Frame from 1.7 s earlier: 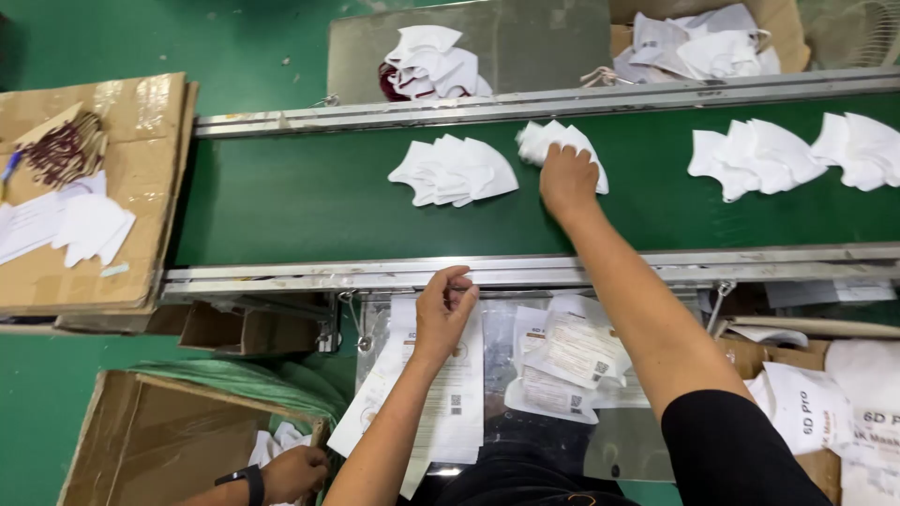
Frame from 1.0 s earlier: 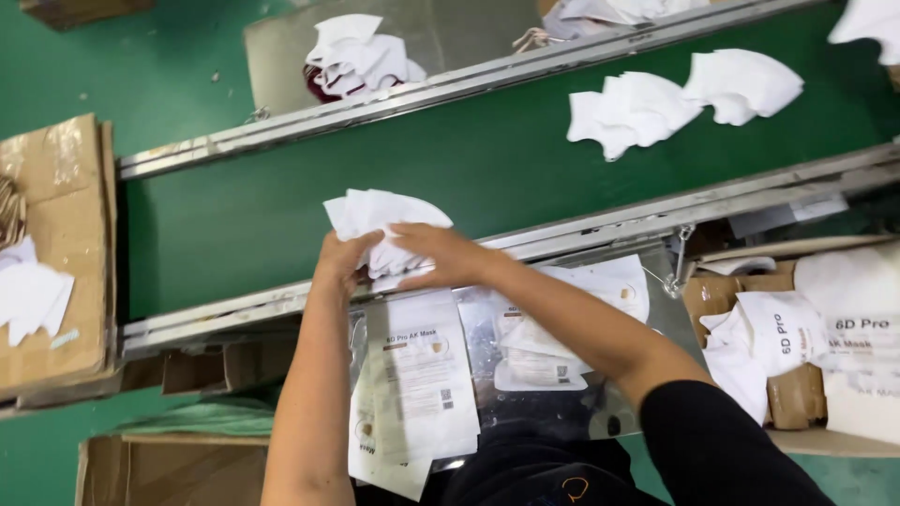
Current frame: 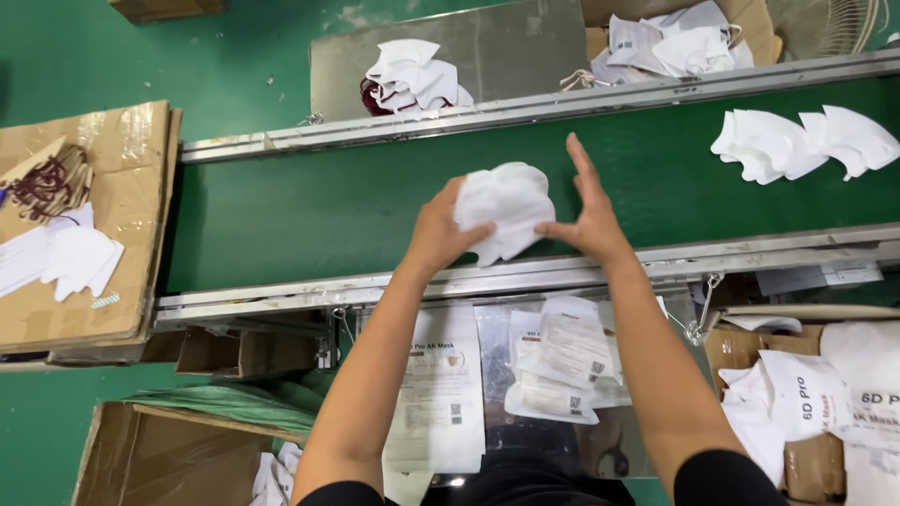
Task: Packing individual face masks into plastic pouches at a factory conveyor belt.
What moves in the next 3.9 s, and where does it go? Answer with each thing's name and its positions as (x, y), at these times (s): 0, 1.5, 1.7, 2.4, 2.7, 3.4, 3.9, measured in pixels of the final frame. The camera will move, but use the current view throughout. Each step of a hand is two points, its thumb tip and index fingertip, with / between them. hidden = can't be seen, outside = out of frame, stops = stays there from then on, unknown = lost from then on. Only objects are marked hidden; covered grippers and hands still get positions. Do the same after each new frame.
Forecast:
stack of white face masks: (503, 211) (512, 216) (504, 213) (514, 201) (513, 205) (527, 216) (508, 333)
printed plastic mask pouch: (439, 389) (439, 389) (439, 389) (439, 389) (439, 389) (432, 369) (491, 445)
left hand: (494, 222)/(473, 171) (512, 234)/(503, 186) (498, 224)/(487, 191) (511, 238)/(505, 156) (504, 239)/(511, 160) (429, 324)/(428, 315) (487, 377)/(483, 356)
right hand: (532, 233)/(573, 140) (518, 186)/(509, 174) (544, 184)/(549, 187) (508, 241)/(510, 178) (495, 237)/(511, 178) (546, 211)/(541, 189) (500, 367)/(493, 304)

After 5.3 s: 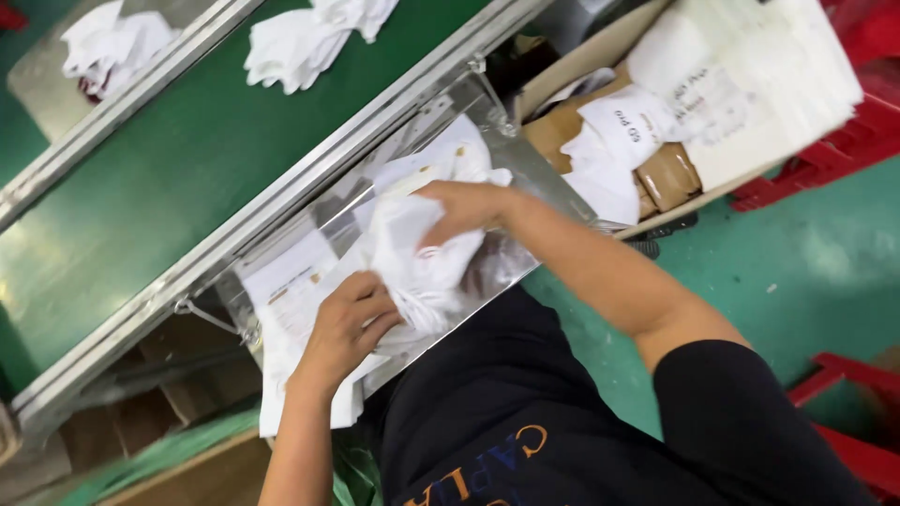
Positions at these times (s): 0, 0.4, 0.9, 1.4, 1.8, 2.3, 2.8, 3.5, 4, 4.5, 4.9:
stack of white face masks: (419, 246) (367, 233) (373, 227) (404, 249) hidden hidden hidden hidden hidden hidden hidden
stack of white face masks: (292, 49) (292, 49) (292, 49) (292, 49) (292, 49) (292, 49) (292, 49) (292, 49) (292, 49) (74, 136) (68, 168)
printed plastic mask pouch: (411, 298) (407, 299) (378, 306) (393, 316) (395, 322) (409, 327) (369, 355) (414, 244) (402, 256) stops
bunch of filled mask pouches: (443, 169) (443, 169) (443, 169) (443, 169) (443, 169) (443, 169) (443, 169) (462, 194) (438, 210) stops
left hand: (402, 327)/(398, 315) (401, 302)/(398, 292) (377, 288)/(314, 241) (404, 288)/(380, 254) (412, 293)/(391, 271) (388, 287)/(385, 282) (348, 306)/(339, 302) (451, 267)/(421, 230) (213, 207)/(193, 201) (192, 186)/(180, 209) (209, 197)/(183, 234)
right hand: (425, 249)/(397, 224) (387, 257)/(364, 210) (437, 250)/(395, 213) (441, 272)/(426, 264) (432, 278)/(407, 269) (423, 268)/(419, 264) (392, 334)/(397, 327) (493, 184)/(488, 145) (525, 26)/outside (484, 26)/(475, 14) (401, 59)/(412, 49)

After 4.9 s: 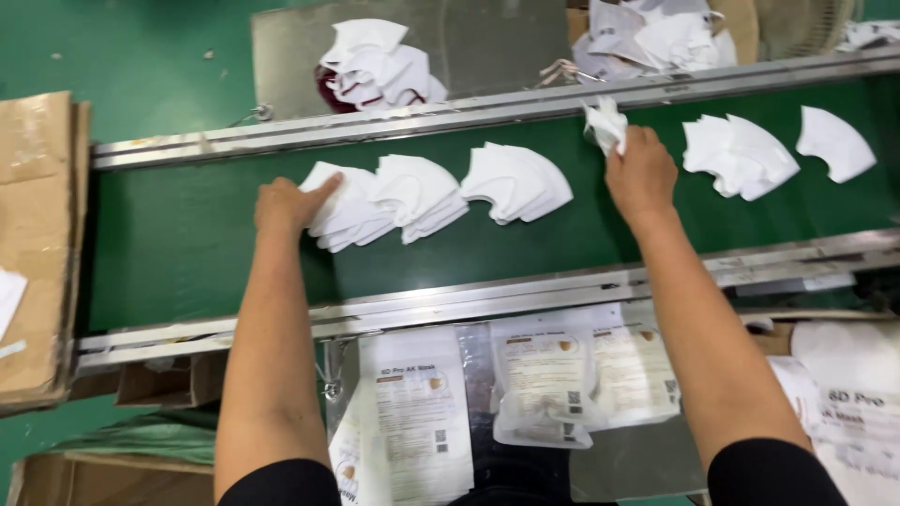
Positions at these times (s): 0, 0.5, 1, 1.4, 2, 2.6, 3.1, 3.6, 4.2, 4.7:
stack of white face masks: (349, 205) (375, 205) (415, 190) (497, 215) (503, 230) (515, 191) (481, 229) (506, 229) (500, 326) (525, 325)
printed plastic mask pouch: (419, 415) (419, 415) (419, 415) (419, 415) (419, 415) (419, 415) (419, 415) (419, 415) (441, 355) (489, 374)
left hand: (341, 181)/(288, 196) (354, 178)/(331, 199) (416, 182)/(410, 176) (493, 253)/(474, 167) (496, 240)/(485, 188) (399, 207)/(381, 193) (482, 257)/(468, 188) (411, 269)/(395, 264) (458, 346)/(458, 329) (484, 388)/(468, 376)
right hand: (604, 156)/(618, 153) (435, 187)/(454, 154) (430, 270)/(419, 188) (490, 254)/(498, 152) (486, 250)/(490, 172) (487, 183)/(493, 167) (475, 264)/(481, 195) (514, 224)/(517, 196) (489, 307)/(484, 249) (506, 315)/(509, 272)

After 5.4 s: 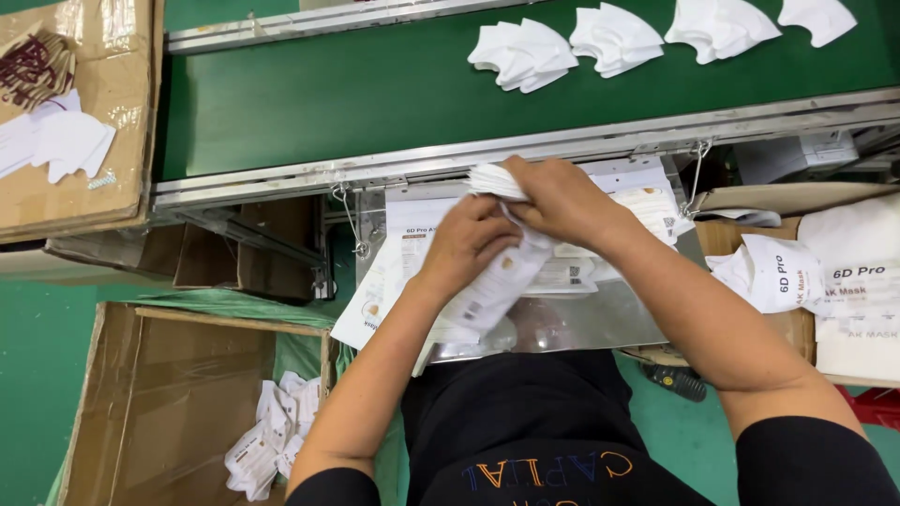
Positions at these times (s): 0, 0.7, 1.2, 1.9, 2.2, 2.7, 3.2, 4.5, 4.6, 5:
stack of white face masks: (498, 183) (538, 187) (540, 194) (537, 238) hidden hidden hidden hidden hidden hidden
printed plastic mask pouch: (495, 274) (491, 273) (498, 265) (516, 283) (535, 283) (525, 288) (523, 259) (582, 220) (578, 207) (560, 222)
left hand: (519, 253)/(520, 241) (522, 243)/(525, 232) (528, 252)/(527, 245) (535, 262)/(505, 223) (549, 269)/(524, 226) (525, 244)/(516, 239) (521, 224)/(513, 227) (580, 212)/(576, 188) (560, 191)/(558, 172) (350, 121)/(343, 120)
right hand: (512, 202)/(501, 163) (538, 180)/(515, 152) (545, 213)/(530, 172) (557, 271)/(539, 250) (561, 274)/(544, 260) (542, 270)/(534, 267) (520, 246)/(518, 231) (721, 92)/(762, 58) (709, 70)/(767, 11) (680, 32)/(684, 37)

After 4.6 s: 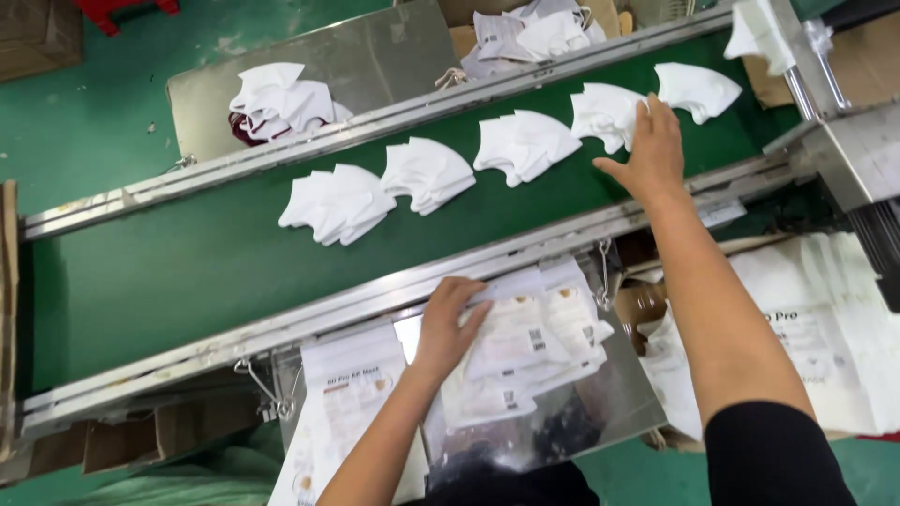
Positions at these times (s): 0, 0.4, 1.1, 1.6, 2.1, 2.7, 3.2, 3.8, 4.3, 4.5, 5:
stack of white face masks: (337, 202) (337, 202) (282, 234) (317, 233) (339, 259) (369, 222) (355, 248) (366, 292) (378, 442) (395, 416) outside
printed plastic mask pouch: (357, 401) (357, 401) (357, 401) (357, 401) (357, 401) (357, 401) (357, 401) (380, 415) (401, 468) (399, 408) (430, 427)
left hand: (488, 306)/(482, 287) (261, 264)/(255, 263) (278, 247)/(244, 245) (369, 245)/(356, 212) (393, 270)/(368, 230) (330, 232)/(315, 213) (419, 266)/(397, 204) (373, 376)/(370, 368) (410, 416)/(384, 386) (411, 411)/(391, 406) (418, 420)/(411, 409)
right hand: (604, 155)/(640, 104) (571, 121)/(576, 123) (347, 231)/(341, 201) (398, 240)/(402, 165) (380, 251)/(366, 213) (415, 219)/(416, 196) (411, 283)/(408, 217) (433, 261)/(433, 231) (418, 397)/(402, 345) (429, 363)/(417, 321) (465, 410)/(431, 383)

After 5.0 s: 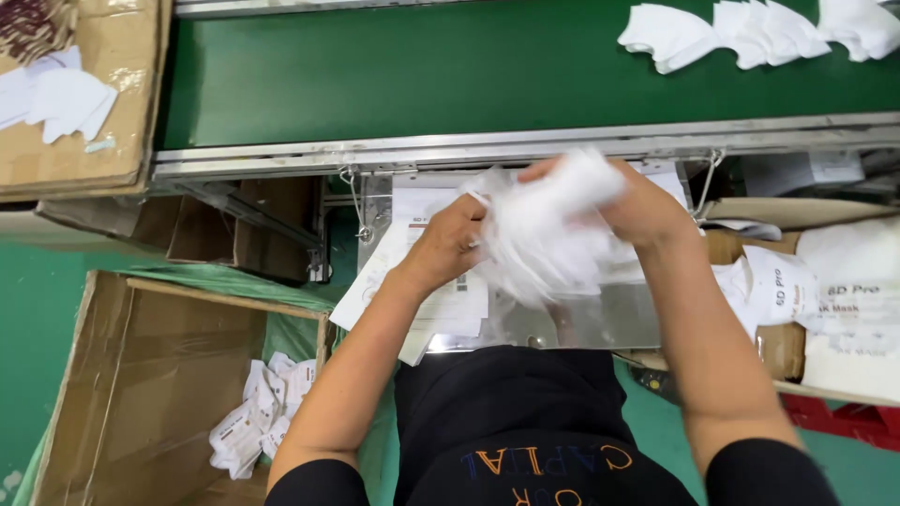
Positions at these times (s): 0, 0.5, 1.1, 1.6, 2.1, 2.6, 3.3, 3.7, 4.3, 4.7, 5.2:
stack of white face masks: (560, 208) (487, 168) (545, 184) (537, 232) hidden hidden hidden hidden hidden hidden hidden
printed plastic mask pouch: (547, 262) (547, 262) (547, 262) (547, 262) (547, 262) (547, 262) (547, 262) (547, 262) (547, 269) (322, 288) (196, 501)
printed plastic mask pouch: (598, 202) (598, 202) (598, 202) (598, 202) (598, 202) (598, 202) (598, 202) (598, 202) (603, 182) (388, 189) (192, 433)
printed plastic mask pouch: (513, 253) (509, 225) (514, 237) (517, 267) (542, 272) (538, 257) (537, 259) (573, 215) (530, 213) (229, 330) outside
bunch of filled mask pouches: (654, 197) (654, 197) (654, 197) (654, 197) (654, 197) (654, 197) (654, 197) (658, 215) (642, 197) (428, 197) (212, 410)
left hand: (494, 256)/(494, 242) (511, 238)/(506, 225) (536, 251)/(541, 236) (522, 252)/(509, 219) (541, 263)/(523, 228) (521, 236)/(515, 231) (503, 216)/(497, 218) (530, 194)/(509, 213) (506, 202)/(528, 206) (231, 322)/(247, 294) outside
right hand: (568, 224)/(546, 190) (515, 185)/(505, 151) (562, 234)/(535, 199) (552, 267)/(533, 244) (549, 275)/(537, 258) (553, 247)/(542, 229) (589, 299)/(592, 301) (666, 184)/(681, 182) (649, 195)/(664, 160) (446, 185)/(435, 143) (252, 357)/(233, 303)

